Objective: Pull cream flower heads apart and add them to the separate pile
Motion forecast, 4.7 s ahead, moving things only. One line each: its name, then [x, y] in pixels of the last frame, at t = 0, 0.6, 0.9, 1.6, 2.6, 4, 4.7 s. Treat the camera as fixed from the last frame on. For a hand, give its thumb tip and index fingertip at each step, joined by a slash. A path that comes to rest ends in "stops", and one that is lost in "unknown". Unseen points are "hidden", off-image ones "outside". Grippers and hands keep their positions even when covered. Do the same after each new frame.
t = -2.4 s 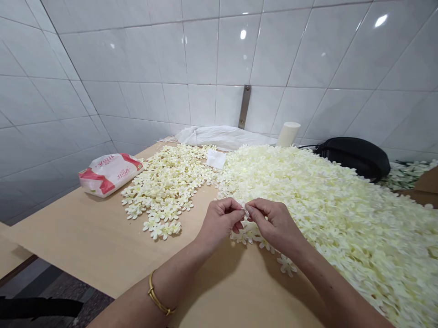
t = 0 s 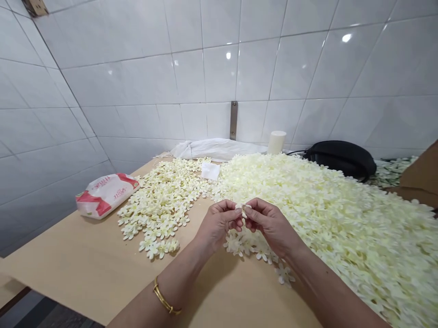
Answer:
stack of cream flower heads: [243, 212] [244, 215] [251, 210] [250, 218] [249, 211] [255, 206] [243, 211]
left hand: [247, 211]/[239, 212] [246, 213]/[241, 218] [240, 206]/[236, 213] [251, 214]/[245, 219] [242, 205]/[244, 214] [244, 210]/[238, 216] [245, 209]/[239, 216]
right hand: [243, 206]/[245, 213] [243, 208]/[244, 219] [246, 205]/[252, 217] [245, 203]/[257, 224] [249, 200]/[260, 219] [252, 196]/[262, 217] [240, 211]/[239, 214]

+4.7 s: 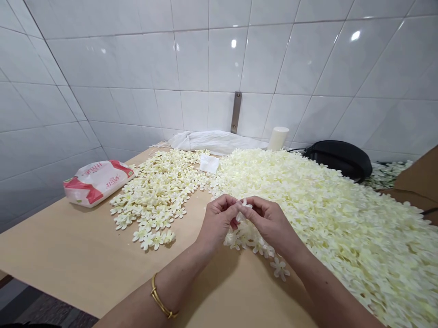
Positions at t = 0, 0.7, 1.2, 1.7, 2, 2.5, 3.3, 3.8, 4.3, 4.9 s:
stack of cream flower heads: [244, 206] [256, 202] [241, 211] [248, 210] [253, 205] [256, 202] [241, 208] [243, 208] [242, 205] [245, 209]
left hand: [246, 204]/[239, 210] [247, 210]/[241, 208] [244, 215]/[242, 203] [251, 212]/[241, 212] [248, 211]/[239, 211] [242, 209]/[235, 207] [247, 212]/[238, 213] [245, 212]/[238, 212] [242, 209]/[238, 201] [246, 207]/[238, 207]
right hand: [241, 206]/[239, 209] [256, 194]/[258, 210] [241, 207]/[234, 210] [246, 199]/[255, 217] [251, 193]/[258, 213] [253, 192]/[259, 208] [240, 204]/[243, 214] [242, 201]/[247, 216] [242, 204]/[245, 212] [245, 198]/[247, 218]

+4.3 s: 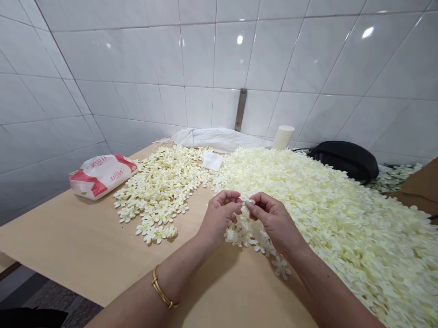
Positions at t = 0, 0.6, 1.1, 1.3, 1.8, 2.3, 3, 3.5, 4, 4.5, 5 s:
stack of cream flower heads: [246, 202] [248, 207] [257, 202] [261, 202] [250, 203] [247, 206] hidden hidden hidden hidden hidden
stack of cream flower heads: [170, 231] [170, 231] [170, 231] [170, 231] [170, 231] [170, 231] [170, 231] [170, 231] [170, 231] [172, 237] [174, 243]
left hand: [245, 206]/[241, 198] [250, 204]/[241, 204] [244, 202]/[236, 201] [247, 203]/[238, 203] [253, 207]/[245, 207] [253, 204]/[246, 207] [225, 186]/[223, 188] [167, 192]/[169, 198] [189, 196]/[191, 193] [190, 210]/[196, 208] [169, 251]/[172, 240]
right hand: [245, 201]/[248, 209] [248, 195]/[250, 215] [255, 190]/[261, 206] [260, 187]/[267, 208] [253, 193]/[247, 204] [249, 196]/[257, 216] [231, 217]/[226, 206] [231, 215]/[227, 206] [227, 219]/[227, 205] [225, 221]/[226, 206] [225, 225]/[224, 216]

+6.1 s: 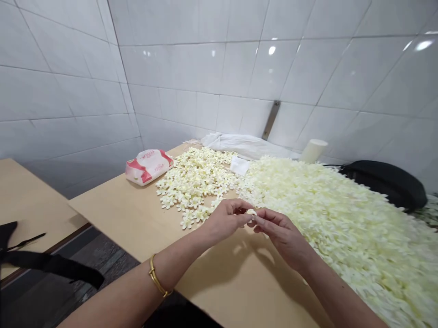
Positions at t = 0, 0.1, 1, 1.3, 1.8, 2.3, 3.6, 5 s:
stack of cream flower heads: [251, 216] [259, 209] [269, 208] [265, 208] [266, 210] [269, 209] [267, 219] [277, 211]
left hand: [256, 217]/[257, 213] [268, 215]/[264, 209] [274, 212]/[268, 210] [272, 211]/[264, 207] [271, 204]/[265, 205] [272, 203]/[264, 204] [260, 222]/[255, 221] [282, 209]/[274, 218]
right hand: [256, 216]/[252, 223] [266, 207]/[261, 218] [271, 210]/[268, 209] [270, 211]/[268, 216] [276, 217]/[264, 217] [275, 210]/[273, 214] [271, 212]/[270, 224] [280, 205]/[284, 222]

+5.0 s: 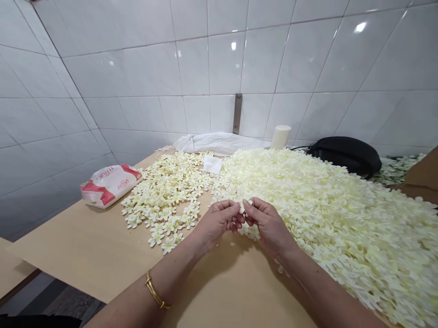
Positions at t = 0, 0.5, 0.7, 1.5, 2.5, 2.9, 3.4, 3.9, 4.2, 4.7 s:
stack of cream flower heads: [242, 207] [254, 196] [255, 200] [250, 197] [251, 201] [250, 202] [250, 200] [244, 200] [241, 204] [247, 201]
left hand: [244, 204]/[240, 214] [255, 197]/[249, 204] [256, 202]/[250, 211] [252, 203]/[246, 204] [253, 200]/[244, 203] [255, 202]/[245, 205] [251, 199]/[242, 202] [250, 194]/[240, 206] [245, 188]/[236, 206] [250, 196]/[244, 204]
right hand: [241, 201]/[249, 216] [259, 187]/[259, 204] [252, 193]/[261, 207] [251, 194]/[250, 199] [252, 194]/[255, 209] [253, 194]/[254, 204] [251, 192]/[254, 199] [248, 199]/[242, 204] [245, 200]/[240, 205] [252, 199]/[244, 205]

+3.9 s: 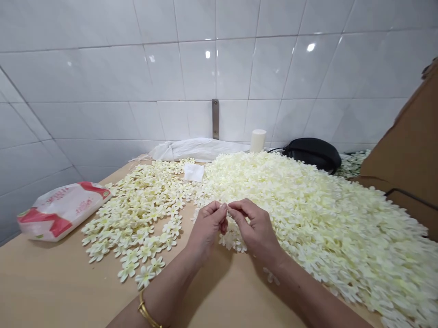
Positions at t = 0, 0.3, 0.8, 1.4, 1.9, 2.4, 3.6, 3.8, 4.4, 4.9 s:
stack of cream flower heads: [228, 210] [226, 216] [232, 210] [233, 211] [253, 200] [232, 209] [236, 209] [235, 211] [231, 213] [246, 206]
left hand: [233, 203]/[225, 218] [228, 197]/[221, 218] [234, 206]/[229, 214] [237, 214]/[237, 217] [238, 215]/[230, 221] [237, 212]/[228, 217] [235, 205]/[232, 218] [235, 206]/[233, 214] [232, 213]/[230, 216] [232, 213]/[226, 213]
right hand: [232, 209]/[226, 215] [229, 210]/[225, 216] [236, 208]/[229, 215] [236, 208]/[232, 214] [251, 195]/[253, 202] [232, 209]/[236, 214] [240, 211]/[242, 217] [241, 213]/[242, 220] [231, 218]/[232, 223] [245, 200]/[246, 207]

